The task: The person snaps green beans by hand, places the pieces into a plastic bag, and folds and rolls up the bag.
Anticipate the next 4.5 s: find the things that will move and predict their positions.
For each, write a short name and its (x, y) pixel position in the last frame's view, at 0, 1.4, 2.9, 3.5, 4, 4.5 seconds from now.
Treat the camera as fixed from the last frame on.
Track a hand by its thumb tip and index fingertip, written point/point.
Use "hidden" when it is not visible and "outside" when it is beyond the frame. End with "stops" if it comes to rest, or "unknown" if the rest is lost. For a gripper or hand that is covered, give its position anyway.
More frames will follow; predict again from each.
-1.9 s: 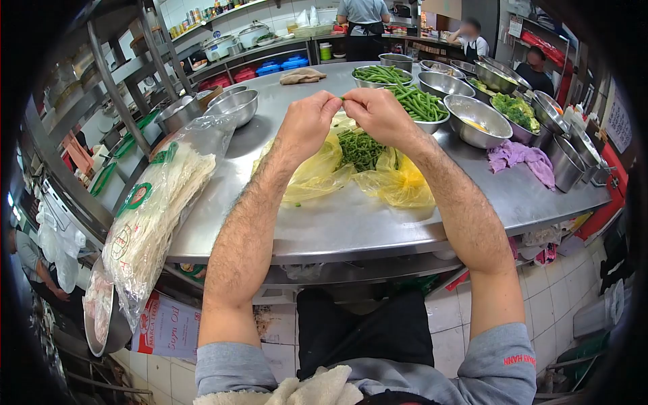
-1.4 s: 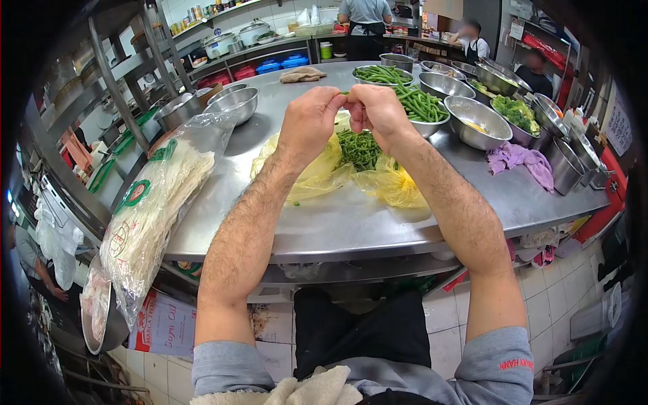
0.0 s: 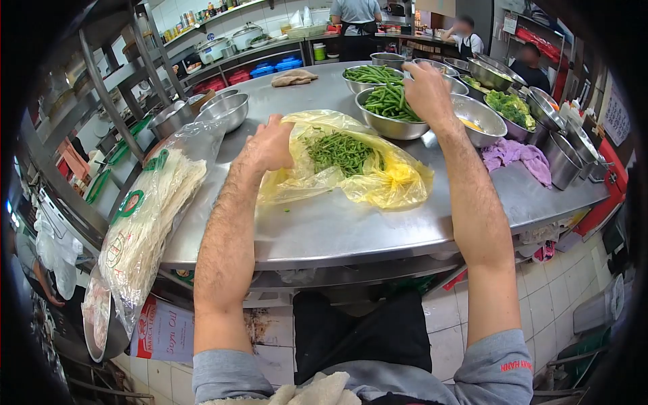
yellow plastic bag of bean trimmings: (344, 164) (342, 160) (264, 137) (296, 164) (292, 176) (292, 176)
steel bowl heaped with green beans: (393, 111) (393, 111) (324, 103) (299, 98) stops
small bunch of green beans: hidden hidden hidden (307, 150) (302, 125) (315, 104)
left hand: (286, 159)/(291, 128) (307, 135)/(298, 117) (258, 101)/(256, 98) (277, 148)/(289, 131) (301, 138)/(303, 123) (312, 116)/(314, 111)
right hand: (412, 81)/(406, 69) (380, 166)/(359, 144) (348, 116)/(341, 111) (350, 142)/(342, 142) (316, 135)/(309, 131) (312, 111)/(317, 109)

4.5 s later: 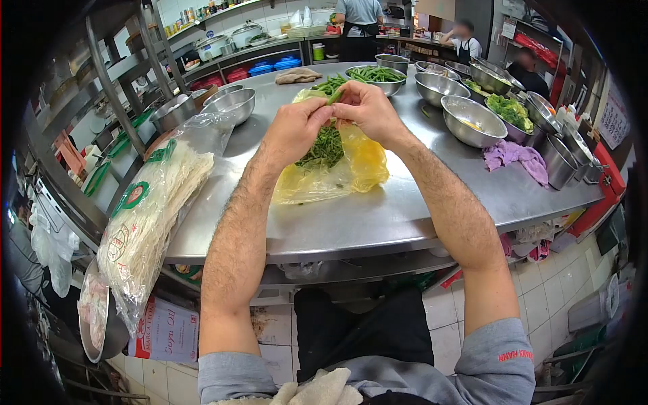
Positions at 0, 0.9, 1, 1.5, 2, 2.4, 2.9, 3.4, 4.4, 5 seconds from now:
small bunch of green beans: (332, 99) (335, 99) (332, 101) (330, 112) (303, 105) (290, 101) (302, 99) (316, 91) (279, 83) (316, 94)
left hand: (330, 111)/(330, 106) (327, 108)/(325, 103) (327, 112)/(324, 106) (323, 119)/(321, 115) (302, 83)/(309, 89) (286, 75)/(292, 79) (295, 72)/(300, 72) (315, 83)/(319, 79) (266, 70)/(273, 70) (325, 112)/(316, 79)
right hand: (330, 106)/(334, 105) (349, 86)/(341, 94) (341, 93)/(335, 96) (337, 118)/(341, 117) (339, 122)/(342, 122) (314, 125)/(311, 133) (310, 121)/(307, 131) (325, 116)/(325, 125) (318, 128)/(320, 138) (323, 110)/(324, 101)

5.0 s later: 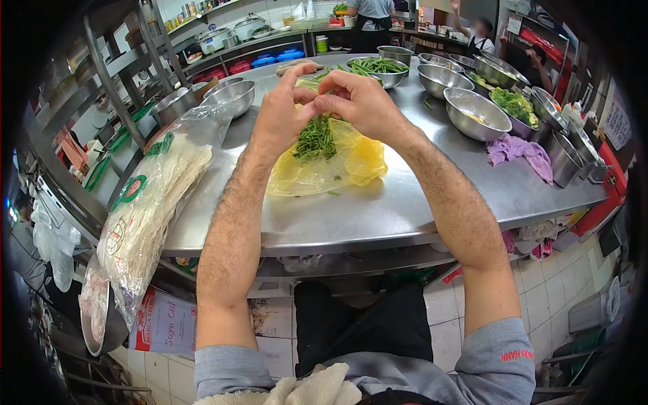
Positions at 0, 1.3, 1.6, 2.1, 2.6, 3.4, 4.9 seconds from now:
green bean: hidden (303, 130) (314, 120) (309, 104) (304, 100) (319, 96) hidden
left hand: (321, 102)/(312, 69) (301, 139)/(299, 128) (310, 124)/(309, 121) (303, 91)/(302, 91) (295, 85)/(296, 86) (318, 102)/(312, 96) (287, 152)/(279, 117)
right hand: (319, 100)/(320, 91) (316, 133)/(310, 129) (322, 129)/(317, 119) (329, 127)/(329, 120) (314, 115)/(319, 122) (324, 93)/(327, 98) (372, 174)/(351, 150)

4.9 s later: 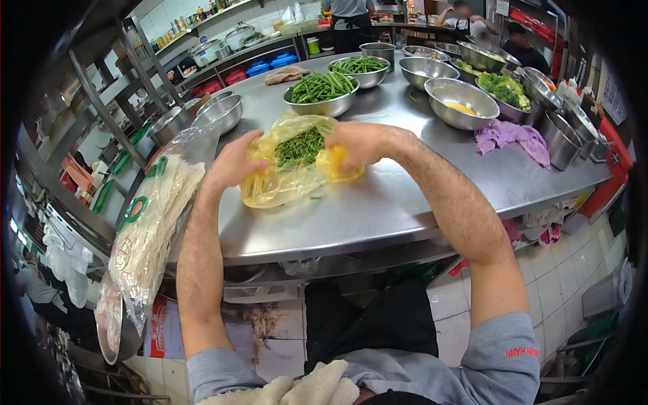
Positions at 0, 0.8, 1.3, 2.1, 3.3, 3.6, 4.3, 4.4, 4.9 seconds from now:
yellow plastic bag of bean trimmings: (299, 160) (293, 166) (293, 166) (293, 166) (293, 166) (293, 166) (293, 166) (287, 168) (300, 165)
green bean: (412, 97) (366, 99) (333, 102) (314, 102) (296, 99) (290, 99) (301, 80) (302, 78) (309, 67)
left hand: (270, 164)/(261, 131) (243, 131)/(235, 114) (326, 112)/(324, 96) (312, 112)/(311, 107) (282, 93)/(278, 86) (303, 98)/(311, 76) (252, 81)/(251, 81) (240, 83)/(239, 84) (311, 71)/(311, 63)
right hand: (352, 177)/(331, 155) (408, 99)/(407, 100) (327, 101)/(328, 97) (314, 104)/(321, 110) (314, 114)/(321, 116) (311, 118)/(322, 119) (288, 135)/(287, 144) (281, 162)/(282, 165) (327, 150)/(323, 149)

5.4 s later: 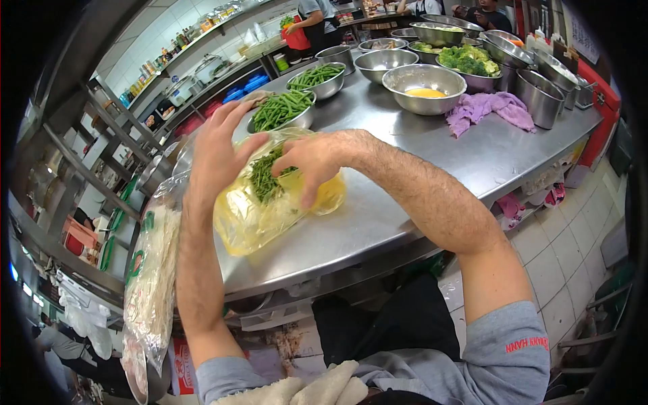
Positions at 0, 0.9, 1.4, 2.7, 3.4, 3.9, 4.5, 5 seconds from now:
yellow plastic bag of bean trimmings: (271, 192) (269, 163) (247, 147) (267, 180) (260, 184) (265, 166) (269, 169) (270, 167)
left hand: (261, 137)/(248, 102) (252, 158)/(219, 120) (199, 136)/(195, 127) (209, 163)/(206, 127) (192, 163)/(184, 124) (203, 155)/(199, 128) (212, 158)/(208, 133) (224, 160)/(220, 136)
right hand: (307, 207)/(283, 175) (239, 127)/(241, 109) (309, 195)/(303, 191) (315, 143)/(307, 136) (281, 186)/(277, 168) (369, 142)/(349, 133) (343, 183)/(336, 179) (339, 163)/(337, 162)

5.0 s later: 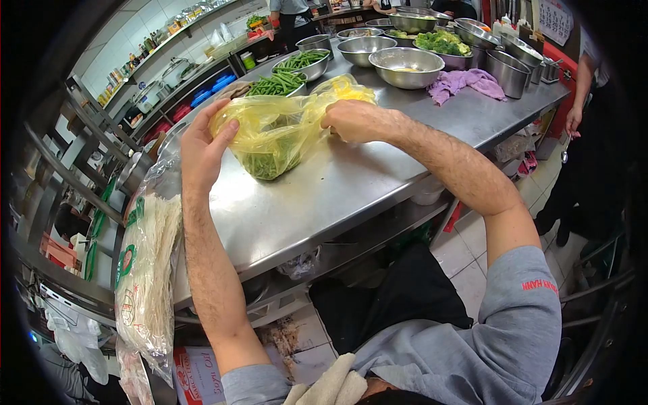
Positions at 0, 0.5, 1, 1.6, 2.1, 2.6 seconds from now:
yellow plastic bag of bean trimmings: (278, 132) (276, 132) (279, 133) (270, 140) (300, 130) (292, 141)
left hand: (236, 121)/(229, 101) (239, 123)/(234, 104) (240, 123)/(235, 105) (235, 119)/(226, 103) (294, 144)/(298, 120) (286, 132)/(279, 108)
right hand: (339, 130)/(337, 130) (347, 118)/(347, 120) (365, 137)/(362, 139) (276, 132)/(270, 129) (304, 119)/(300, 115) (294, 122)/(291, 116)

